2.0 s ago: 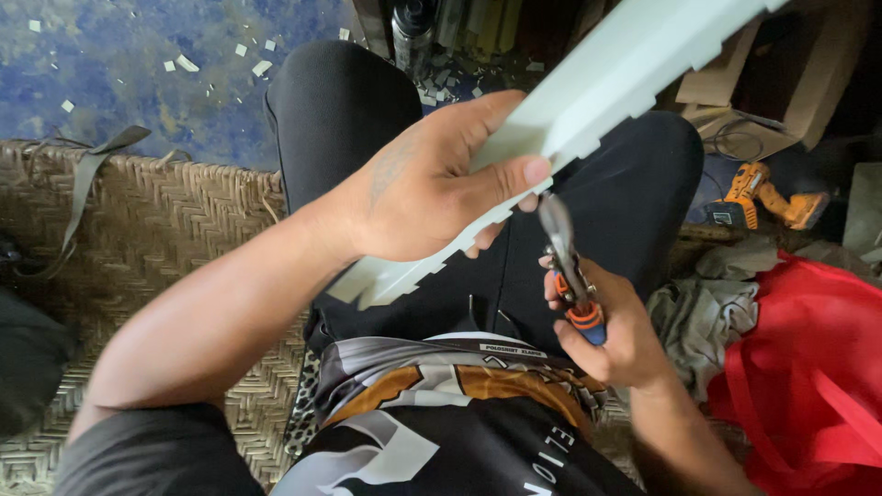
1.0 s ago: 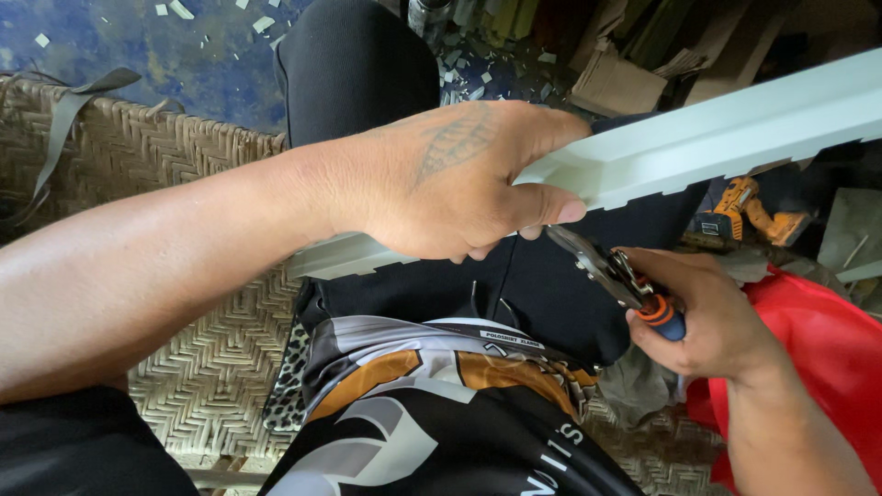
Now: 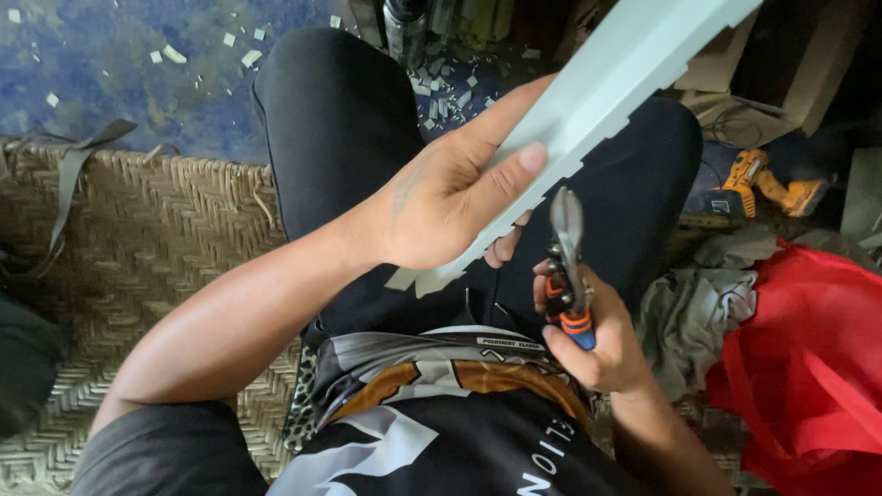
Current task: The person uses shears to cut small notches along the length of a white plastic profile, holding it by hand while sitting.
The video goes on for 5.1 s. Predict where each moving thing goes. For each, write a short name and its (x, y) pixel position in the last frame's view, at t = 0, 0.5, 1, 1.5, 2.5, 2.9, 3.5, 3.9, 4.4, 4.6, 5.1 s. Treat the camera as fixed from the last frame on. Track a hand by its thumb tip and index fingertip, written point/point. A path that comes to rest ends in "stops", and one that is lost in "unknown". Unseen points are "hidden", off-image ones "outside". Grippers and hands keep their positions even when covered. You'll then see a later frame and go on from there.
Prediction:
shears with orange and blue handles: (571, 273) (557, 279) (561, 275) (586, 288) (616, 272) (619, 266) (647, 269) (565, 275) (560, 276) (560, 276) (571, 269)
white notched plastic profile: (593, 103) (570, 109) (575, 108) (603, 123) (563, 160) (558, 157) (627, 93) (592, 83) (569, 106) stops
left hand: (534, 160)/(571, 82) (556, 173)/(579, 98) (558, 170)/(582, 103) (566, 177)/(594, 140) (539, 204)/(570, 144) (534, 203)/(574, 125) (517, 180)/(589, 105) (561, 165)/(587, 109) (567, 162)/(557, 115) (565, 162)/(555, 116) (567, 155)/(559, 106)
right hand: (553, 333)/(543, 276) (548, 333)/(534, 281) (549, 324)/(538, 290) (593, 325)/(575, 273) (630, 308)/(608, 247) (635, 300)/(610, 242) (623, 320)/(613, 264) (553, 333)/(542, 277) (552, 333)/(538, 281) (554, 332)/(539, 285) (559, 327)/(545, 281)

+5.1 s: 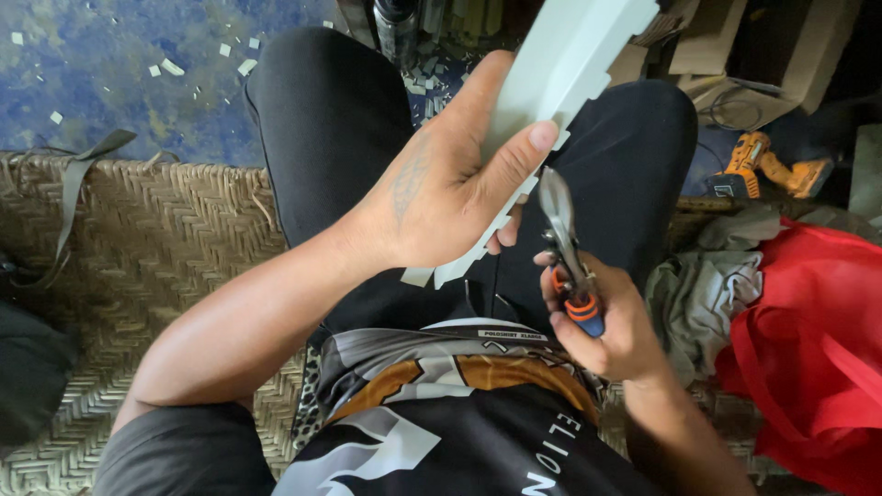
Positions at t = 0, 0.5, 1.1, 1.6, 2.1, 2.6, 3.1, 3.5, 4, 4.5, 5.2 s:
shears with orange and blue handles: (569, 256) (599, 274) (611, 264) (609, 258) (652, 250) (572, 261) (554, 259) (559, 260) (570, 255) (596, 274) (619, 269)
white notched plastic profile: (549, 80) (587, 101) (575, 121) (571, 121) (592, 89) (556, 61) (542, 71) (539, 77) (540, 78) (579, 95) (556, 137)
left hand: (552, 131)/(544, 84) (554, 156)/(550, 104) (547, 176)/(545, 120) (544, 175)/(542, 133) (469, 176)/(551, 79) (526, 136)/(534, 35) (541, 133)/(533, 36) (541, 135)/(533, 38) (538, 130)/(535, 36) (538, 156)/(552, 50) (511, 187)/(561, 78)
right hand: (560, 316)/(544, 270) (612, 312)/(587, 255) (635, 299)/(605, 244) (634, 291)/(605, 240) (638, 302)/(617, 248) (564, 317)/(547, 267) (550, 321)/(530, 265) (554, 316)/(537, 269) (562, 312)/(543, 267) (605, 316)/(582, 258) (635, 304)/(609, 238)

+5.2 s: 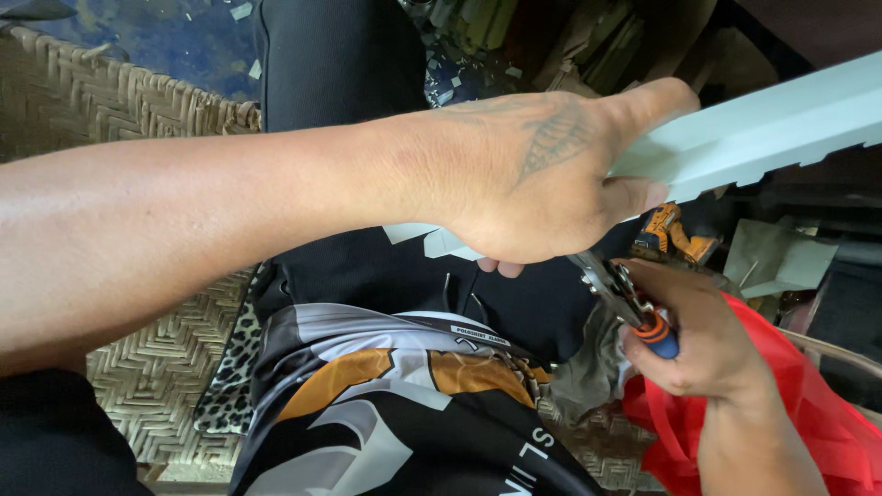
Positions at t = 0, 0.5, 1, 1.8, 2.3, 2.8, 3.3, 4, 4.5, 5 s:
shears with orange and blue handles: (620, 296) (629, 290) (641, 299) (567, 296) (559, 301) (558, 298) (573, 303) (588, 315) (591, 310) (589, 306)
white notched plastic profile: (689, 149) (693, 145) (715, 143) (685, 116) (667, 121) (676, 123) (711, 117) (718, 148) (710, 166) (706, 173)
left hand: (642, 183)/(696, 100) (655, 178)/(697, 97) (618, 183)/(698, 112) (626, 161)/(675, 63) (641, 179)/(651, 61) (655, 176)/(675, 52) (664, 164)/(699, 45) (641, 215)/(710, 82) (633, 234)/(713, 101) (625, 235)/(715, 107)
right hand: (626, 332)/(618, 266) (633, 325)/(625, 266) (632, 335)/(622, 291) (540, 348)/(543, 288) (540, 351)/(536, 294) (540, 340)/(537, 300) (556, 346)/(555, 295) (586, 347)/(580, 289) (594, 343)/(584, 287) (599, 338)/(593, 286)

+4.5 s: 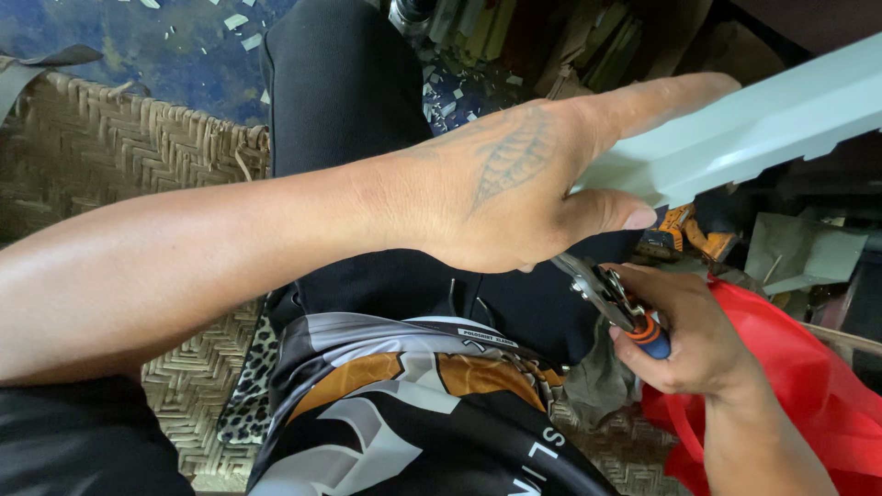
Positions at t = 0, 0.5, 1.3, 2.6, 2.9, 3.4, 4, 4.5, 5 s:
shears with orange and blue handles: (611, 299) (609, 294) (575, 254) (611, 205) (625, 209) (640, 217) (704, 197) (706, 236) (659, 276)
white notched plastic profile: (717, 141) (713, 149) outside hidden hidden hidden hidden hidden hidden
white notched plastic profile: hidden hidden hidden outside outside hidden (388, 170) (394, 221) (455, 184)
left hand: (640, 218)/(714, 72) (631, 219)/(718, 78) outside outside outside unknown
right hand: (615, 332)/(602, 275) (622, 327)/(612, 274) (573, 300)/(546, 250) (613, 276)/(576, 223) (623, 263)/(586, 221) (623, 287)/(594, 233) (646, 221)/(621, 185) (676, 231)/(656, 202) (613, 334)/(608, 278)

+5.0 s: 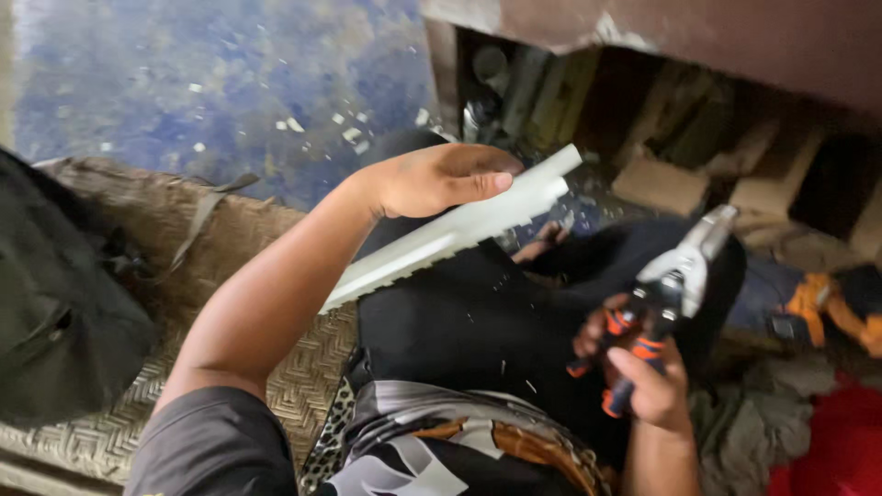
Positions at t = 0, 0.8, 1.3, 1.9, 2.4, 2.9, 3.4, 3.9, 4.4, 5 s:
shears with orange and blue handles: (661, 300) (571, 287) (571, 290) (571, 291) (580, 294) (611, 311) (630, 307) (627, 301) (628, 296) (629, 291)
white notched plastic profile: (455, 231) (479, 251) (474, 262) (471, 266) (469, 262) (446, 262) (445, 259) (445, 255) (480, 219) (505, 225)
left hand: (508, 183)/(518, 168) (585, 173)/(598, 165) (598, 179)/(600, 176) (599, 180)/(595, 182) (595, 174)/(586, 186) (597, 213)/(581, 216) (597, 212)/(588, 205) (592, 207)/(585, 195) (551, 178)/(562, 163) (586, 196)/(589, 187)
right hand: (621, 360)/(614, 307) (544, 351)/(545, 292) (549, 349)/(543, 293) (551, 342)/(544, 308) (563, 350)/(552, 308) (615, 353)/(601, 310) (643, 344)/(632, 291) (639, 341)/(623, 294) (616, 353)/(603, 304) (632, 346)/(615, 299)

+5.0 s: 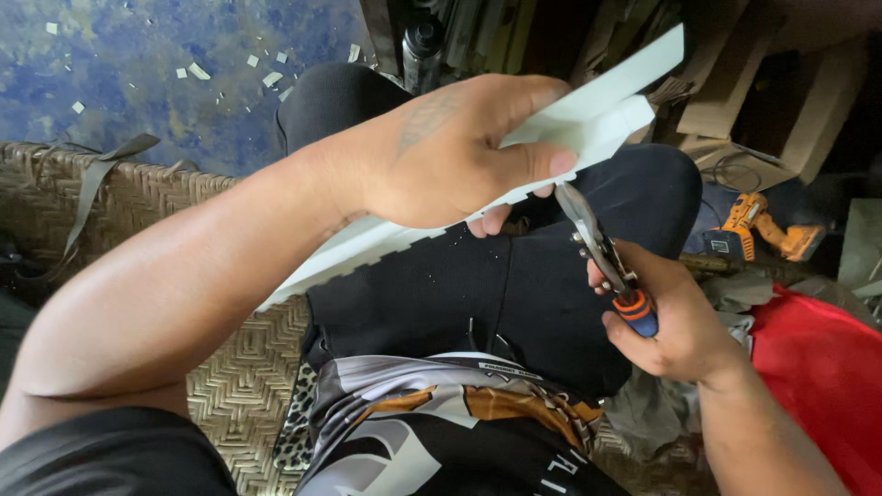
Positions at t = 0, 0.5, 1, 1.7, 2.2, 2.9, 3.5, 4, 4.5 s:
shears with orange and blue handles: (608, 260) (616, 270) (617, 268) (636, 255) (588, 278) (530, 282) (535, 281) (544, 273) (581, 294)
white notched plastic profile: (471, 200) (444, 222) (440, 224) (459, 197) (454, 210) (442, 254) (439, 258) (440, 255) (422, 254)
left hand: (572, 161)/(572, 148) (572, 178)/(558, 178) (566, 181)/(555, 182) (542, 164)/(542, 151) (509, 206)/(513, 182) (549, 171)/(536, 179) (550, 173)/(535, 183) (550, 166)/(536, 183) (560, 190)/(545, 198)
right hand: (611, 319)/(593, 270) (627, 319)/(606, 271) (625, 313)/(608, 271) (623, 320)/(603, 268) (565, 341)/(553, 285) (520, 351)/(507, 289) (519, 348)/(508, 302) (524, 340)/(514, 303) (593, 346)/(573, 296)

